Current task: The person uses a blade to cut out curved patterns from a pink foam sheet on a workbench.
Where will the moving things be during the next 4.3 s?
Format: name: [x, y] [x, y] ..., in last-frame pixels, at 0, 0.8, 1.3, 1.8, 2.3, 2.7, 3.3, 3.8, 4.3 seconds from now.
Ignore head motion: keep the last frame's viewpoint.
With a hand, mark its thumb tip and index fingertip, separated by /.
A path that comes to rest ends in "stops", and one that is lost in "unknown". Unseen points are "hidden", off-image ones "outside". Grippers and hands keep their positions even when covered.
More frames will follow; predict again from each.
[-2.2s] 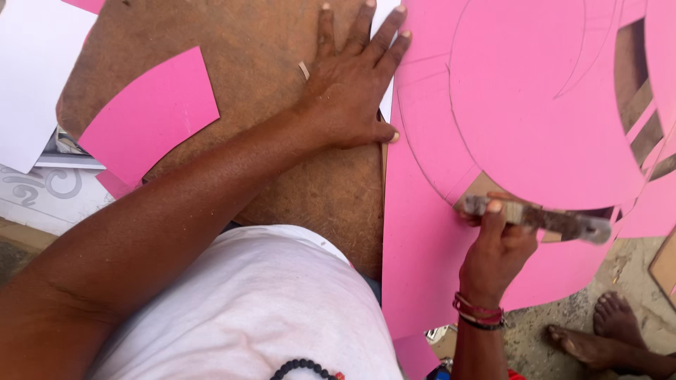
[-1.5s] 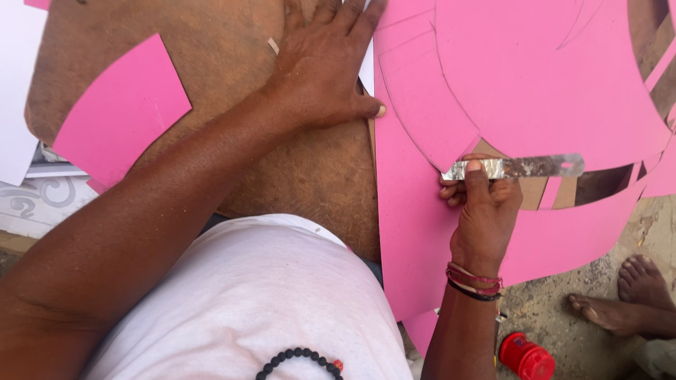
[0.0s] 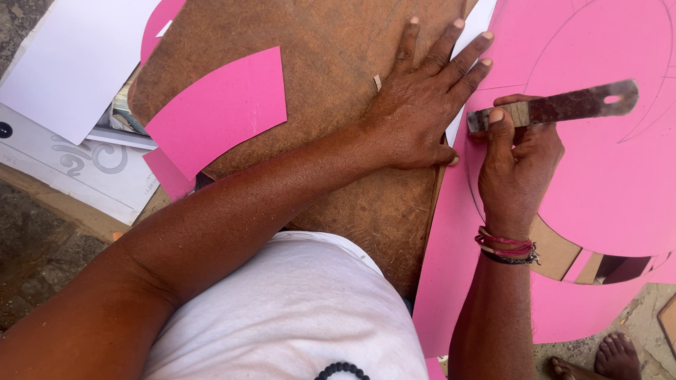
flat metal cutting blade: [553, 108] [515, 104] [507, 174] [458, 246] [495, 265] [568, 198] outside outside [606, 203]
large pink patterned foam sheet: [586, 158] [611, 154] [591, 132] [590, 147] [592, 149] [640, 179] [631, 138] [648, 148] [636, 131]
curved pink foam cutout: [474, 174] [474, 174] [474, 174] [474, 174] [507, 164] [517, 125] [553, 62] [615, 42] [545, 186]
left hand: [452, 165]/[483, 60] [448, 168]/[481, 61] [444, 166]/[478, 61] [435, 170]/[466, 65] [437, 171]/[468, 65] [449, 170]/[475, 74] [445, 163]/[474, 76] [478, 129]/[457, 114] [468, 130]/[462, 131]
right hand: [498, 107]/[498, 114] [483, 121]/[474, 131] [474, 181]/[472, 182] [465, 221]/[465, 208] [492, 201]/[498, 198] [517, 122]/[530, 127] outside outside [574, 181]/[571, 169]

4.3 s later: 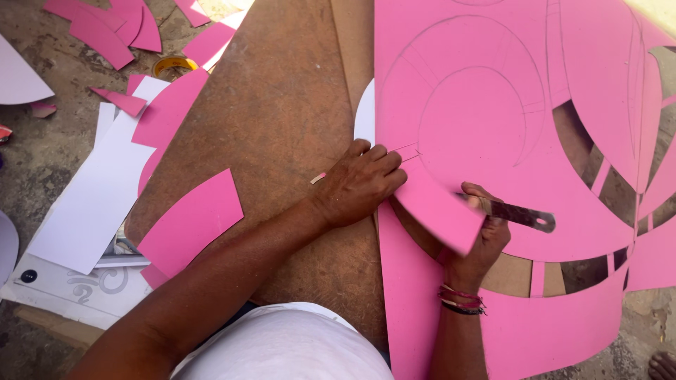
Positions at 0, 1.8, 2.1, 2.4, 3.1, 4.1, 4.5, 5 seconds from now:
flat metal cutting blade: [509, 212] outside outside outside [659, 326] [498, 256] [494, 246] [480, 240]
large pink patterned foam sheet: [507, 153] [506, 189] [494, 178] [505, 186] [541, 179] [530, 193] [527, 190] [519, 180]
curved pink foam cutout: [438, 208] [241, 94] stops
right hand: [477, 200]/[475, 192] outside/[577, 370] [578, 348]/[567, 343] [639, 369]/[630, 367] [645, 332]/[641, 325] [476, 243]/[476, 240] [468, 235]/[468, 229] [457, 236]/[455, 233]

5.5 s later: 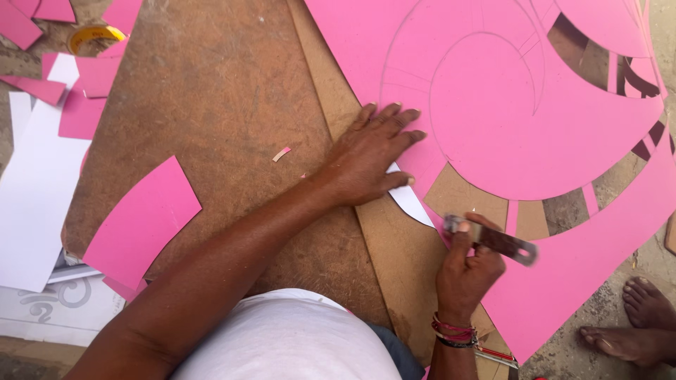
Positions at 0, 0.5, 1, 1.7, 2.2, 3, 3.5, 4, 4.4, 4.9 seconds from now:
flat metal cutting blade: [490, 239] [529, 250] [633, 163] [669, 199] [663, 178] [673, 214] outside [571, 150] [557, 150] [500, 47]
large pink patterned foam sheet: [518, 121] [542, 118] [552, 95] [530, 116] [539, 124] [545, 140] [542, 127] [522, 103] [527, 99] [561, 123]
left hand: [411, 185]/[421, 133] outside outside outside [324, 11]/outside [348, 3]/outside [377, 52]/outside [378, 47]/outside [388, 47]/outside [395, 72]/outside
right hand: [468, 225]/[468, 216] [496, 226]/[500, 215] [577, 139]/[582, 134] [640, 181]/[650, 176] [642, 167]/[643, 163] [648, 200]/[652, 196] [656, 203]/[659, 196] [536, 135]/[534, 127] [521, 139]/[520, 131] [461, 58]/[456, 59]

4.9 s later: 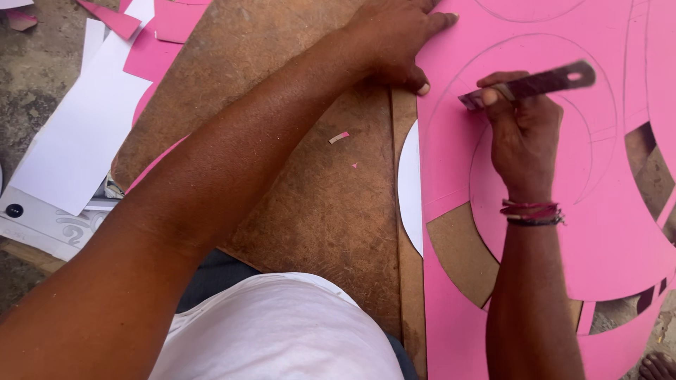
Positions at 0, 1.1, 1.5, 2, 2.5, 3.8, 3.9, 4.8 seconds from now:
flat metal cutting blade: [528, 85] [468, 34] [482, 51] [517, 82] [550, 80] [524, 60] [527, 65] [513, 33]
large pink patterned foam sheet: [570, 174] [519, 165] [522, 169] [531, 182] [522, 178] [529, 176] [534, 178] [580, 149]
left hand: [424, 95]/[450, 10] [419, 104]/[446, 4] [417, 103]/[443, 6] [419, 105]/[442, 4] [414, 111]/[445, 12] [421, 109]/[444, 4] [422, 109]/[444, 4] [417, 113]/[449, 12]
right hand: [490, 88]/[484, 90] [458, 58]/[451, 63] [476, 71]/[461, 73] [512, 103]/[501, 110] [499, 87]/[492, 88] [502, 75]/[494, 80] [510, 80]/[500, 85] [479, 47]/[475, 48]

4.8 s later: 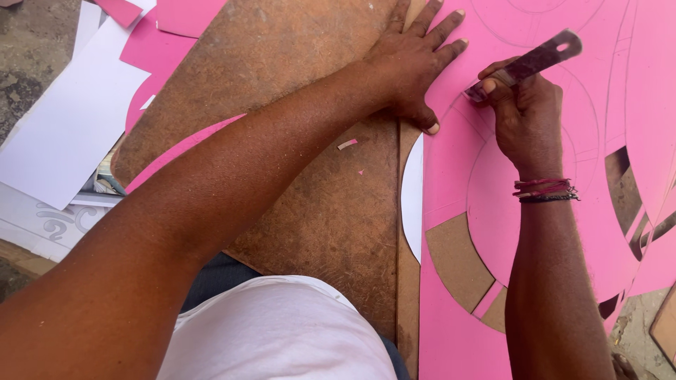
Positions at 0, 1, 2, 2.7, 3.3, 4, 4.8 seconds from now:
flat metal cutting blade: [523, 66] [518, 85] [566, 114] [497, 83] [487, 85] [569, 128] [553, 135]
large pink patterned foam sheet: [576, 179] [526, 194] [514, 187] [559, 184] [508, 197] [515, 205] [552, 220]
left hand: [423, 132]/[460, 39] [422, 131]/[455, 36] [418, 133]/[454, 39] [421, 135]/[456, 39] [423, 134]/[456, 38] [421, 137]/[453, 45] [431, 132]/[431, 79]
right hand: [490, 76]/[486, 76] [499, 104]/[493, 108] [517, 118]/[510, 118] [464, 93]/[462, 91] [482, 107]/[470, 106] [518, 134]/[511, 137] [515, 141]/[518, 130]

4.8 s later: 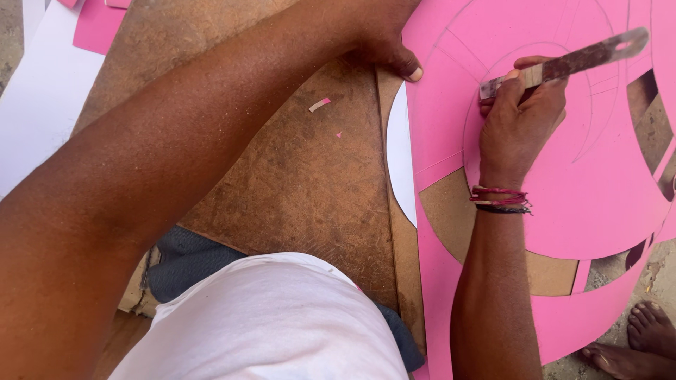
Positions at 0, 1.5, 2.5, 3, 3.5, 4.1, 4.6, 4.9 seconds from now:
flat metal cutting blade: [563, 65] [531, 88] [520, 110] [562, 75] [546, 59] [556, 126] [546, 44] [536, 38]
large pink patterned foam sheet: [565, 169] [568, 166] [571, 167] [567, 170] [566, 169] [578, 174] [566, 162] [560, 157]
left hand: [417, 82]/[412, 17] [419, 70]/[395, 32] [415, 69]/[402, 9] [409, 83]/outside [416, 75]/[410, 11] [417, 83]/outside [426, 62]/outside [421, 67]/outside
right hand: [517, 80]/[519, 65] [492, 101]/[485, 102] [482, 125]/[475, 131] [515, 78]/[509, 77] [502, 72]/[496, 74] [512, 129]/[503, 129] [492, 49]/[495, 41] [487, 40]/[490, 36]

